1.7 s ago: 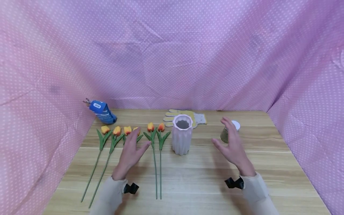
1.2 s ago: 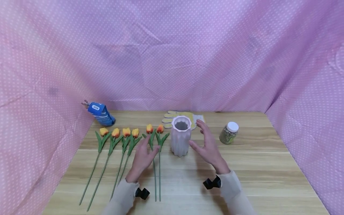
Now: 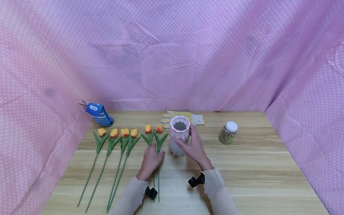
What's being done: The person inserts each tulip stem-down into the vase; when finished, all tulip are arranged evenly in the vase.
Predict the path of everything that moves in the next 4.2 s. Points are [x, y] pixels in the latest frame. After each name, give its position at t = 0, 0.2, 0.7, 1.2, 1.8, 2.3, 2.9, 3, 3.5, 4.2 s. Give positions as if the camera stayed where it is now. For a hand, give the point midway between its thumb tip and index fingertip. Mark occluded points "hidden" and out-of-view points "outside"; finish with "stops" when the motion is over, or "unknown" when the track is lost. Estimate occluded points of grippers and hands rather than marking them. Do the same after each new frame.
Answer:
orange-yellow tulip: [159, 152] [159, 152] [159, 153] [159, 153] [157, 149] [155, 146] [150, 140] [149, 139] [142, 136] [134, 133]
left hand: [159, 150] [160, 153] [158, 158] [159, 156] [156, 151] [155, 148] [151, 142] [150, 141] [141, 137] [133, 134]

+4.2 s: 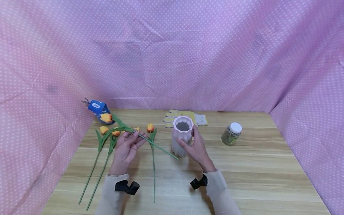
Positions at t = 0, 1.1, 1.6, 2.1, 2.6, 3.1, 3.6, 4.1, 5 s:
orange-yellow tulip: [136, 133] [130, 126] [132, 120] [134, 115] [138, 112] [147, 110] [158, 106] [164, 101] [182, 105]
left hand: [135, 133] [127, 125] [129, 119] [132, 114] [136, 110] [146, 108] [157, 104] [166, 101] [184, 106]

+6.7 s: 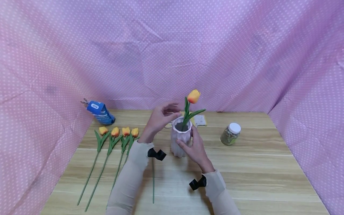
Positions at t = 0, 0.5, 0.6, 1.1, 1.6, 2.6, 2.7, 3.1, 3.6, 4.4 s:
left hand: [178, 109] [152, 110] [150, 113] [144, 131] [148, 146] [151, 155] [151, 155] [149, 156] [149, 155] [148, 152]

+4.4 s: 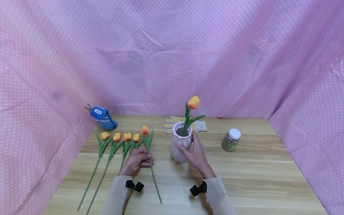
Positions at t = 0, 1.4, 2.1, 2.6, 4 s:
orange-yellow tulip: [148, 153] [139, 146] [128, 142] [123, 139] [122, 122]
left hand: [149, 157] [139, 147] [129, 143] [124, 139] [121, 121]

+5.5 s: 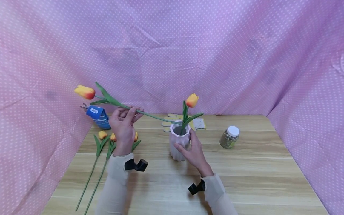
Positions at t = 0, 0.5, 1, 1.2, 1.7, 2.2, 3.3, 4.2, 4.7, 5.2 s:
orange-yellow tulip: [127, 108] [128, 111] [133, 111] [134, 110] [142, 109] [148, 103] [166, 108] [176, 121] stops
left hand: [131, 107] [131, 110] [135, 109] [135, 108] [145, 109] [152, 104] [169, 110] [176, 119] [171, 117] [169, 111]

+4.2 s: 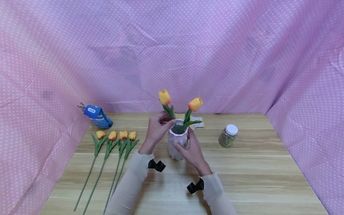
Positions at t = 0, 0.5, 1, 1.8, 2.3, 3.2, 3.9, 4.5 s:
left hand: [174, 118] [169, 116] [166, 110] [165, 110] [128, 112] [117, 141] [121, 153] [122, 160]

